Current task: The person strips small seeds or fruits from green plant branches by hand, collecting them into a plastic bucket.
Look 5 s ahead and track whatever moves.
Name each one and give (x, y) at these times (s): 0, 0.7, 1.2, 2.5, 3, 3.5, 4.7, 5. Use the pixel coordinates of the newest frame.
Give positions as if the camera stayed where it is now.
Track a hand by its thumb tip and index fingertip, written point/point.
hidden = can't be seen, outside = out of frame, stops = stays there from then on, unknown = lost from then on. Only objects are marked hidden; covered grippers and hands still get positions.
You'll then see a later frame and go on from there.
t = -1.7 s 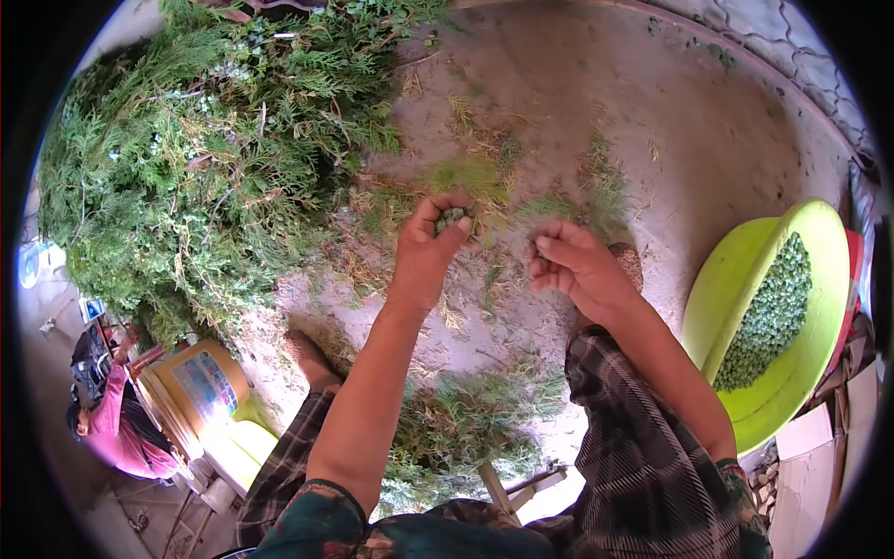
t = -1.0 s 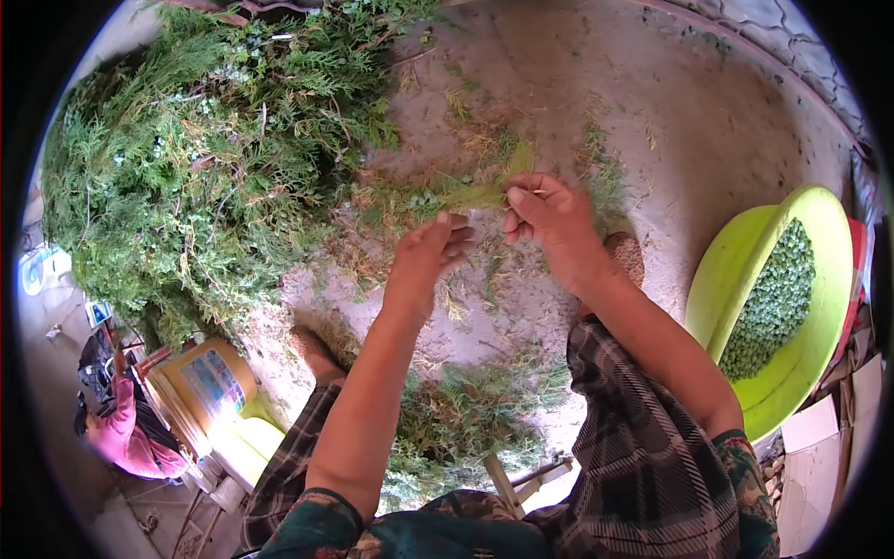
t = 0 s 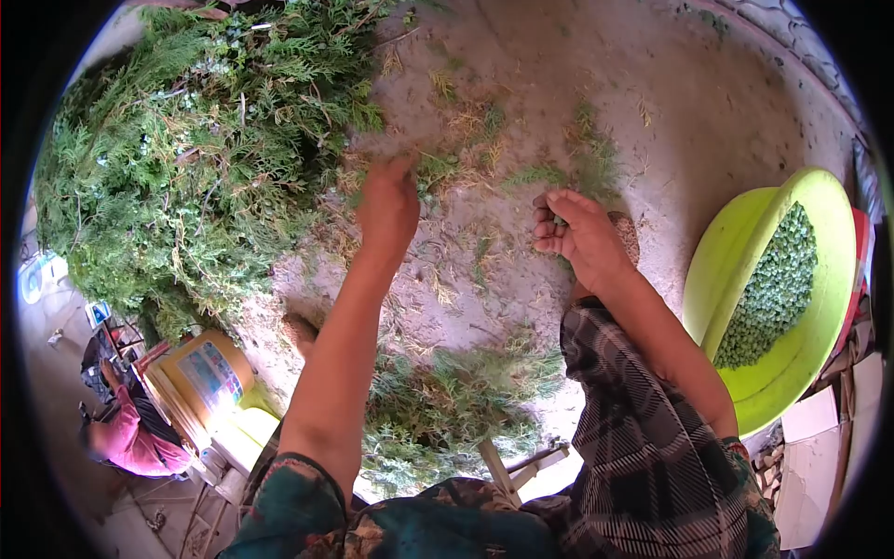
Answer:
small green cypress sprig: (434, 170) (481, 215) (440, 290) (449, 250) (370, 241) hidden hidden hidden
handful of green cypress cones: (559, 224) (544, 214) (529, 205) (492, 243) (566, 250) (683, 219) hidden hidden
left hand: (408, 184)/(414, 172) (454, 216)/(458, 208) (429, 227)/(432, 233) (464, 245)/(455, 264) (376, 237)/(379, 259) (437, 295)/(438, 294) (471, 227)/(465, 212) (413, 230)/(395, 201)
right hand: (555, 196)/(540, 204) (502, 179)/(482, 195) (545, 178)/(534, 183) (480, 255)/(473, 251) (552, 222)/(545, 218) (693, 185)/(675, 185) (522, 202)/(501, 221) (520, 223)/(509, 242)

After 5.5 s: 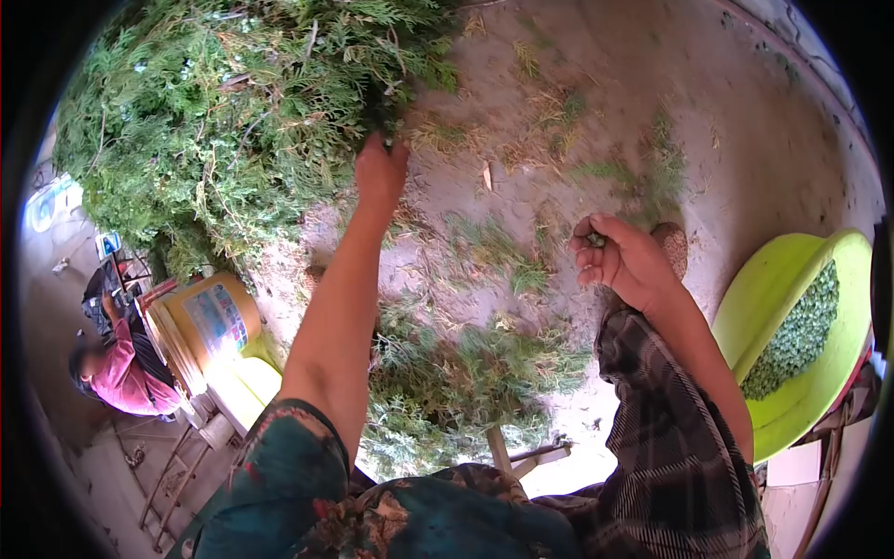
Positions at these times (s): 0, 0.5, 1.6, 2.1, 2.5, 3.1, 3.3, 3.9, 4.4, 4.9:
handful of green cypress cones: (595, 239) (566, 260) (589, 253) (550, 245) (560, 236) (587, 251) (584, 251) (569, 255) (563, 268) (556, 284)
left hand: (398, 143)/(383, 136) (481, 214)/(474, 197) (389, 164)/(378, 157) (487, 222)/(497, 203) (540, 250)/(553, 217) (420, 219)/(415, 207) (420, 201)/(414, 194) (427, 194)/(418, 186) (534, 262)/(526, 256) (419, 284)/(420, 268)
right hand: (600, 217)/(585, 230) (569, 230)/(553, 244) (588, 226)/(576, 239) (548, 222)/(530, 232) (575, 197)/(543, 213) (570, 216)/(562, 233) (572, 223)/(565, 237) (562, 230)/(555, 237) (539, 253)/(543, 261) (541, 256)/(540, 272)

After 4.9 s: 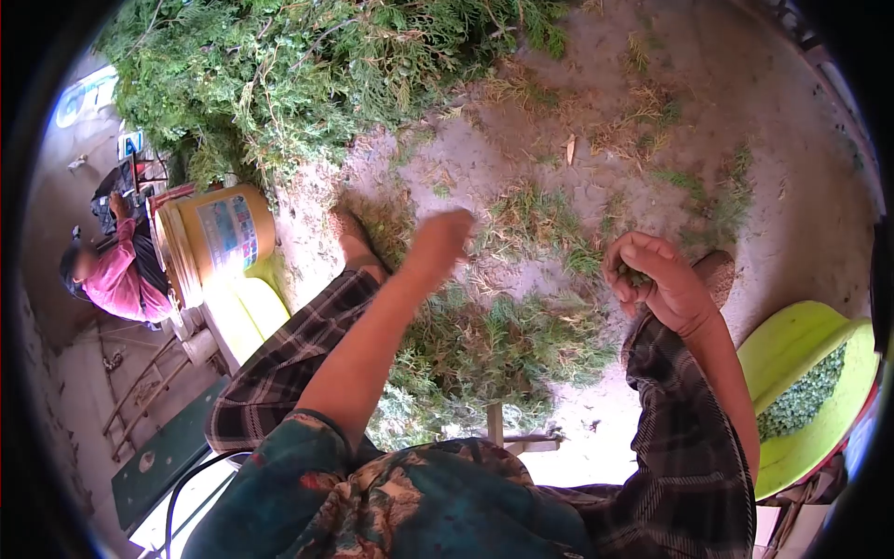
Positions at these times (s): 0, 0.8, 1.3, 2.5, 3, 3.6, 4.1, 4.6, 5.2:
handful of green cypress cones: (634, 277) (639, 273) (638, 272) (644, 266) (650, 259) (648, 262) (650, 255) (655, 261) (667, 261)
left hand: (470, 238)/(474, 223) (394, 229)/(390, 225) (474, 273)/(467, 268) (564, 178)/(569, 173) (570, 127)/(558, 100) (473, 110)/(478, 97) (588, 117)/(578, 109) (489, 126)/(483, 119) (492, 115)/(459, 100)
right hand: (629, 245)/(620, 261) (632, 238)/(626, 259) (633, 240)/(623, 256) (643, 235)/(626, 246) (657, 226)/(635, 240) (655, 229)/(634, 243) (657, 223)/(635, 234) (660, 226)/(646, 241) (672, 225)/(654, 241)

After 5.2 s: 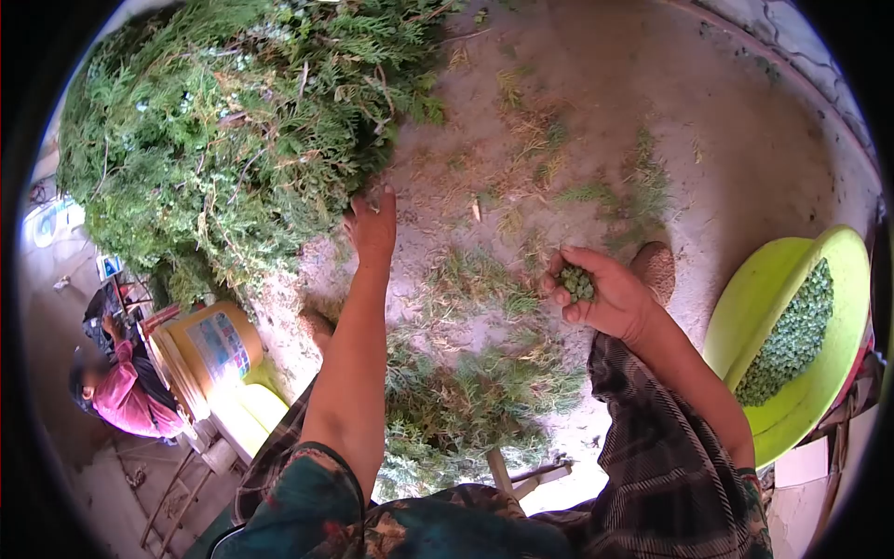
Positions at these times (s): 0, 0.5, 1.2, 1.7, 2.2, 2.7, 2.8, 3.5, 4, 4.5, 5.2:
handful of green cypress cones: (576, 282) (623, 250) hidden hidden hidden hidden hidden hidden hidden hidden hidden
green and yellow cypress sprig: hidden hidden (284, 91) (284, 98) (272, 157) (184, 544) outside (220, 544) (173, 522) (185, 413) (201, 435)
left hand: (401, 199)/(372, 194) (529, 244)/(521, 210) (477, 366)/(491, 342) (307, 145)/(283, 116) (258, 184)/(257, 175) unknown
right hand: (571, 247)/(557, 269) (624, 213)/(609, 228) (823, 309)/(828, 298) (675, 277)/(676, 249) (658, 290)/(650, 272) unknown

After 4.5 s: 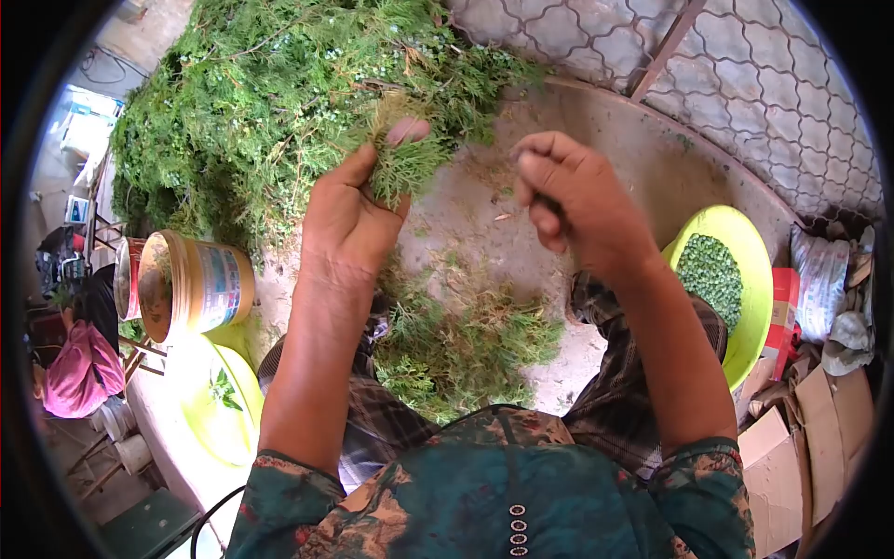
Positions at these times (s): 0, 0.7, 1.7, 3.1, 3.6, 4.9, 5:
handful of green cypress cones: hidden (417, 195) (562, 154) (580, 189) (594, 187) (620, 170) (617, 168)
large cypress branch with cones: hidden hidden hidden (419, 124) (411, 157) (458, 186) (460, 187)
left hand: (368, 141)/(392, 128) (409, 192)/(438, 170) (451, 343)/(454, 332) (408, 140)/(387, 135) (400, 170)/(398, 168) (457, 182)/(456, 169) (458, 177)/(460, 165)
right hand: (527, 171)/(520, 164) (427, 210)/(432, 184) (555, 113)/(555, 137) (574, 158)/(570, 179) (591, 159)/(582, 175) (626, 139)/(605, 143) (623, 138)/(602, 142)

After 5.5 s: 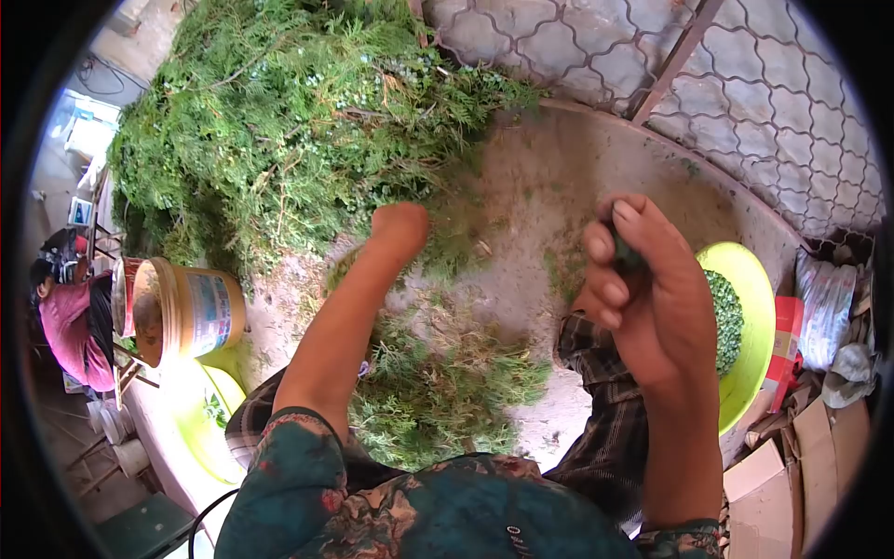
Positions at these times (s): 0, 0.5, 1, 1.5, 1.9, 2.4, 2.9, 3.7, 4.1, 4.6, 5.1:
handful of green cypress cones: (623, 249) (590, 229) (504, 244) (494, 243) (566, 222) (535, 234) (682, 191) (529, 246) (564, 184) hidden hidden
large cypress branch with cones: (430, 231) (409, 198) (425, 235) (395, 210) (399, 254) (415, 261) (395, 260) (394, 260) (408, 268) (409, 292) (410, 275)
left hand: (418, 228)/(415, 226) (357, 98)/(365, 121) (389, 193)/(413, 194) (363, 207)/(357, 156) (350, 208)/(366, 171) (363, 227)/(397, 189) (340, 220)/(355, 186) (333, 222)/(359, 200) (359, 226)/(381, 204) (346, 228)/(381, 208) (356, 231)/(367, 211)
right hand: (632, 208)/(610, 211) (582, 173)/(568, 180) (451, 250)/(478, 246) (414, 249)/(437, 242) (494, 196)/(517, 176) (486, 225)/(499, 184) (656, 161)/(639, 175) (544, 176)/(501, 193) (535, 184)/(521, 168) (759, 176)/(740, 182) (746, 320)/(742, 316)

